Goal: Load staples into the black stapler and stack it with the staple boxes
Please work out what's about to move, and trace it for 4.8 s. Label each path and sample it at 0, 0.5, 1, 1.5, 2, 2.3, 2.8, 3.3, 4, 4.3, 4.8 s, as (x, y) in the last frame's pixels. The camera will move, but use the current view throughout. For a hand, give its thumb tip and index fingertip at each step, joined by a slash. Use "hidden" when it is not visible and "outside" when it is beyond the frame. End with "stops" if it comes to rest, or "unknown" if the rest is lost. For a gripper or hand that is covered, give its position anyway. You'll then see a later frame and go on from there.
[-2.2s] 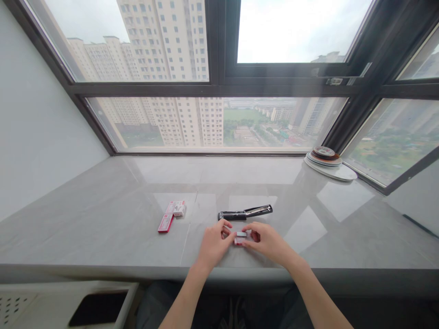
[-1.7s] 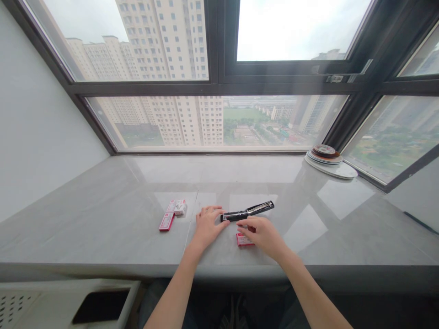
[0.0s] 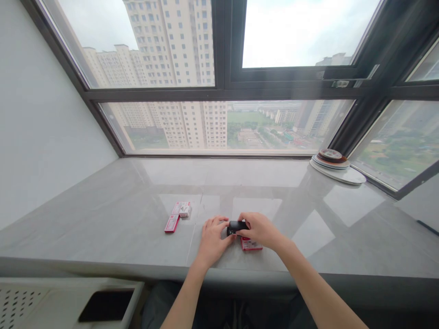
black stapler: (237, 227) (254, 219) (254, 231) (249, 230) stops
pink staple box: (251, 245) (242, 240) (228, 233) (241, 236) (241, 236) (241, 236) (241, 236) (241, 236) (241, 236) (243, 241) (245, 247)
pink staple box: (171, 223) (171, 223) (171, 223) (171, 223) (199, 234) (215, 236) (241, 239) (240, 237) (240, 237) (241, 241) (242, 247)
pink staple box: (176, 209) (176, 209) (176, 209) (176, 209) (176, 209) (176, 209) (176, 209) (177, 209) (230, 232) (241, 236) (241, 236)
left hand: (234, 235)/(234, 228) (242, 254)/(265, 251) (229, 246)/(231, 224) (207, 225)/(203, 223) (201, 241)/(202, 224) (223, 247)/(222, 227) (254, 261)/(247, 231) (175, 205)/(180, 200) (236, 244)/(235, 226) (252, 255)/(248, 227) (190, 206)/(189, 204)
right hand: (241, 232)/(243, 227) (253, 215)/(255, 214) (256, 226)/(253, 224) (251, 227)/(251, 223) (251, 228)/(251, 226) (251, 228)/(251, 227) (252, 229)/(250, 229) (251, 228)/(250, 228) (252, 227)/(250, 227) (253, 227)/(250, 230) (245, 253)/(249, 235)

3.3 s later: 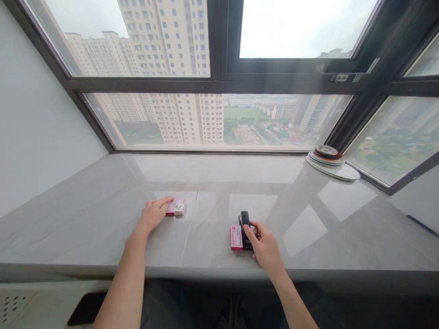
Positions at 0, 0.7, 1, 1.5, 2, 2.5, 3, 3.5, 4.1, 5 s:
black stapler: (246, 229) (246, 230) (247, 229) (247, 231) (242, 230) (257, 225) (322, 214) (325, 211) stops
pink staple box: (236, 248) (236, 248) (239, 249) (243, 251) (236, 250) (253, 245) (286, 234) (316, 225) stops
pink staple box: (236, 237) (236, 237) (237, 240) (239, 246) (234, 246) (251, 241) (282, 231) (315, 221) stops
pink staple box: (170, 207) (227, 232) (238, 235) (238, 235) (233, 235) (250, 230) (318, 221) (317, 217) stops
small white patterned box: (180, 207) (180, 207) (180, 207) (186, 206) (233, 218) (246, 213) (275, 209) (307, 205) stops
left hand: (169, 204)/(174, 198) (232, 244)/(232, 225) (249, 255)/(245, 226) (185, 205)/(183, 202) (233, 213)/(235, 215) (244, 212)/(235, 204) (307, 202)/(291, 195) (281, 219)/(273, 208) (227, 234)/(227, 216) (227, 235)/(227, 217)
right hand: (248, 226)/(247, 226) (249, 226)/(247, 226) (250, 226)/(247, 229) (242, 253)/(246, 234) (241, 251)/(241, 232) (255, 245)/(253, 231) (320, 232)/(315, 227) (321, 222)/(321, 209) unknown

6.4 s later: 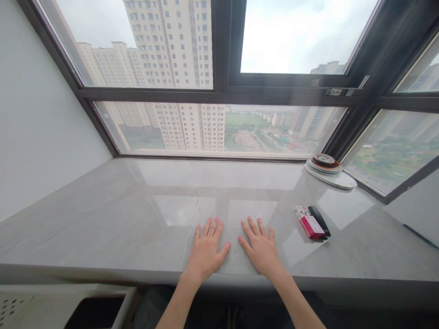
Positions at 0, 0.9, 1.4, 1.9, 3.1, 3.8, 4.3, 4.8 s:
black stapler: (320, 221) (277, 223) (239, 227) (255, 233) (249, 230) (246, 230) stops
pink staple box: (312, 233) (270, 235) (239, 235) (208, 236) (229, 248) stops
pink staple box: (312, 229) (270, 231) (228, 223) (187, 216) (184, 218) stops
pink staple box: (313, 225) (272, 226) (214, 230) (183, 214) (170, 237) stops
small white patterned box: (302, 212) (265, 214) (217, 217) (215, 213) stops
left hand: (228, 244)/(226, 223) (230, 244)/(226, 224) (221, 231)/(210, 216) (189, 213)/(183, 210) (236, 254)/(233, 238) (223, 257)/(225, 239) (224, 258)/(224, 245) (223, 256)/(224, 238)
right hand: (242, 238)/(242, 222) (280, 223)/(274, 219) (241, 225)/(238, 219) (258, 230)/(255, 224) (254, 234)/(249, 225) (270, 220)/(264, 219) (237, 242)/(241, 254) (232, 232)/(230, 234)

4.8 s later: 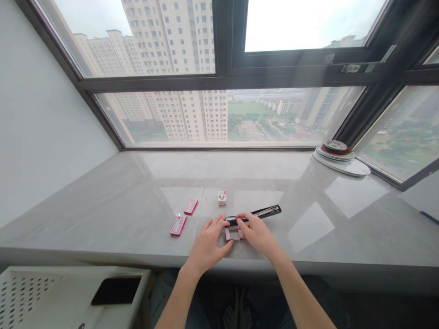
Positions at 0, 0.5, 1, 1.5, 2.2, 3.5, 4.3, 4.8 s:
black stapler: (253, 216) (253, 216) (253, 216) (253, 216) (236, 214) (246, 216) (190, 215) (191, 215)
small white patterned box: (222, 198) (222, 198) (222, 198) (222, 198) (222, 198) (223, 198) (184, 205) (184, 205)
left hand: (231, 242)/(232, 226) (231, 242)/(231, 225) (225, 236)/(223, 230) (236, 230)/(237, 225) (245, 241)/(243, 229) (227, 208)/(226, 196) (183, 216)/(188, 205) (182, 216)/(188, 206)
right hand: (240, 220)/(237, 221) (229, 223)/(229, 225) (253, 229)/(254, 236) (267, 223)/(270, 223) (238, 218)/(237, 212) (245, 212)/(242, 214) (190, 215)/(188, 215) (192, 218)/(192, 210)

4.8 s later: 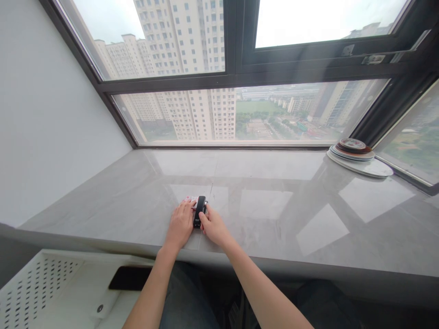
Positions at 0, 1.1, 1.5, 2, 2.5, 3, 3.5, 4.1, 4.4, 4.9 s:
black stapler: (200, 211) (201, 212) (201, 212) (201, 212) (201, 212) (201, 212) (212, 212) (251, 205) (260, 206) (259, 206)
pink staple box: hidden (191, 219) (191, 219) (191, 219) (191, 219) (191, 219) (191, 219) (191, 219) (191, 219) (218, 225)
left hand: (191, 211)/(197, 202) (248, 226)/(247, 209) unknown

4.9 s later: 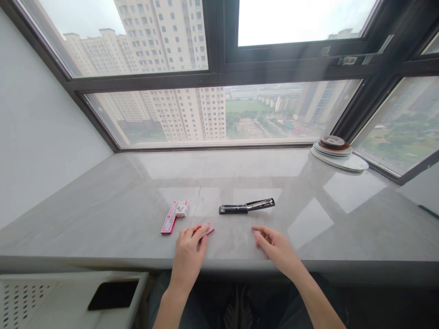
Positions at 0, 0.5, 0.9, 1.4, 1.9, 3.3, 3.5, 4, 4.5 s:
black stapler: (247, 207) (247, 207) (247, 207) (247, 207) (246, 207) (250, 214) (251, 214) (253, 215) (241, 216)
pink staple box: (206, 230) (248, 228) (242, 229) (248, 229) stops
silver strip of staples: hidden hidden hidden (251, 226) (250, 229) (237, 216) (236, 217) hidden hidden
left hand: (205, 236)/(210, 224) (241, 236)/(242, 219) (239, 236)/(239, 218) (238, 232)/(237, 217) (227, 216)/(224, 210) (237, 224)/(234, 216) stops
right hand: (257, 233)/(253, 230) (257, 222)/(261, 231) (247, 226)/(246, 230) (259, 227)/(256, 220) (246, 237)/(244, 232) (242, 217)/(241, 214) (243, 219)/(244, 218) (263, 220)/(261, 222) (244, 212)/(247, 208)

